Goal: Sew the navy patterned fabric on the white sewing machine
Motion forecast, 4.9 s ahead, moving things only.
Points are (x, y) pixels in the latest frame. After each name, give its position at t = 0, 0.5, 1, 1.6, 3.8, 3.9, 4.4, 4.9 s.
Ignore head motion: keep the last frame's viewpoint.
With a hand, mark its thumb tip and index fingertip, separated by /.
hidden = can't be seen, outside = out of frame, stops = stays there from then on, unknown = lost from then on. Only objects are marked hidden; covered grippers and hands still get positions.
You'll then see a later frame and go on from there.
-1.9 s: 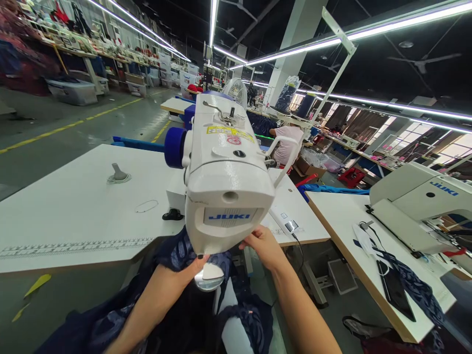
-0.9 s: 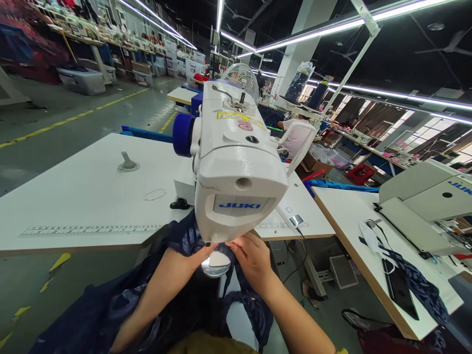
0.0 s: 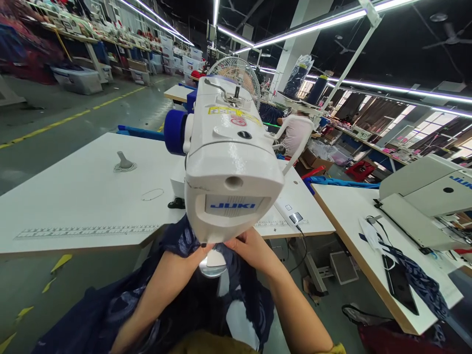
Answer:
navy patterned fabric garment: (198, 295) (196, 293) (196, 293) (195, 293) (181, 310) (173, 317) (163, 302) (192, 288)
right hand: (224, 239)/(224, 232) (236, 242)/(232, 235) (235, 242)/(231, 236) (235, 242)/(233, 236) (265, 304)/(252, 298) (270, 311)/(258, 309) (205, 319)/(198, 301) (225, 302)/(232, 294)

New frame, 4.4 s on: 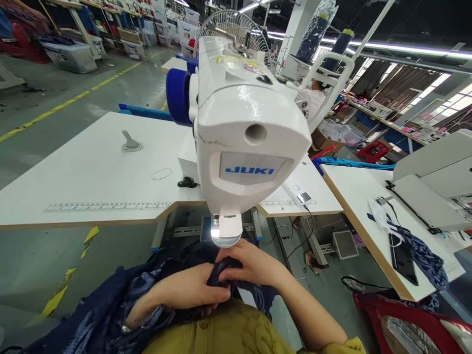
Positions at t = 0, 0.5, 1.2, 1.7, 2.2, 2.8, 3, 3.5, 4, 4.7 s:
navy patterned fabric garment: (181, 265) (206, 255) (205, 262) (211, 259) stops
left hand: (230, 293)/(221, 300) (229, 285)/(224, 298) (208, 216)/(199, 236) (219, 213)/(216, 206) (222, 214)/(220, 208) (223, 216)/(221, 210) (225, 214)/(223, 210) (225, 214)/(219, 211) (226, 213)/(223, 211) (225, 211)/(219, 201)
right hand: (219, 280)/(211, 265) (237, 267)/(243, 261) (239, 217)/(246, 225) unknown

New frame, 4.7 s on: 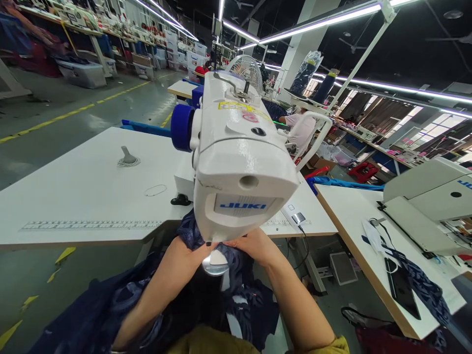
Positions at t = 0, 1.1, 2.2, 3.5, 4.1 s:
navy patterned fabric garment: (199, 295) (200, 291) (183, 291) (200, 292) (197, 286)
left hand: (219, 235)/(213, 223) (213, 233)/(210, 220) (183, 231)/(195, 244) (195, 249)/(186, 268) (217, 301)/(210, 306)
right hand: (221, 242)/(223, 223) (237, 240)/(233, 234) (236, 241)/(235, 239) (245, 276)/(240, 271) (219, 301)/(212, 288)

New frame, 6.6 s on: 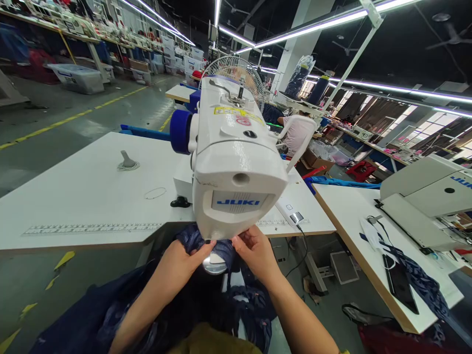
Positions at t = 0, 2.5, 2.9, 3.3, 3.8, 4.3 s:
navy patterned fabric garment: (198, 295) (200, 291) (200, 292) (190, 294) (180, 299) (179, 301)
left hand: (216, 241)/(214, 244) (210, 236)/(212, 236) (211, 234)/(211, 237) (204, 236)/(206, 244) (185, 244)/(190, 253) (189, 242)/(196, 260)

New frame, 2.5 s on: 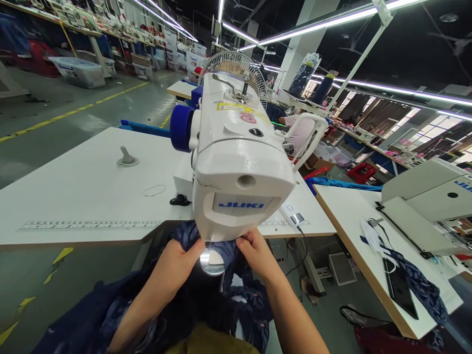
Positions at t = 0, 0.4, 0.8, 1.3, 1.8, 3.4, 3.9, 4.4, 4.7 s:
navy patterned fabric garment: (198, 293) (198, 294) (188, 297) (177, 301) (176, 303) (184, 296) (197, 290) stops
left hand: (209, 237)/(211, 237) (210, 235)/(211, 238) (203, 237)/(205, 245) (183, 245)/(188, 254) (187, 243)/(194, 261) (190, 251)/(169, 281) (211, 237)/(213, 237) (216, 235)/(217, 231) (217, 236)/(219, 229)
right hand: (236, 241)/(235, 235) (236, 241)/(236, 236) (235, 241)/(234, 241) (232, 240)/(228, 239) (233, 242)/(231, 240) (226, 246)/(230, 244) (245, 202)/(243, 205) (251, 198)/(245, 204) (238, 233)/(238, 235)

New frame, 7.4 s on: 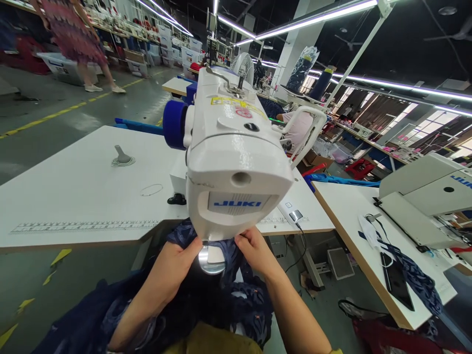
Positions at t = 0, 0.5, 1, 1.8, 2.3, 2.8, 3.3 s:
navy patterned fabric garment: (196, 293) (198, 293) (189, 292) (171, 305) (169, 307) (183, 289) (189, 293)
left hand: (210, 237)/(210, 244) (208, 236)/(212, 233) (204, 231)/(194, 255) (178, 244)/(189, 255) (183, 251)/(195, 253) (193, 290)/(195, 308) (204, 305)/(193, 320)
right hand: (235, 238)/(234, 234) (235, 238)/(233, 234) (234, 238)/(232, 236) (228, 238)/(225, 233) (233, 243)/(233, 243) (263, 311)/(255, 311) (214, 309)/(220, 305)

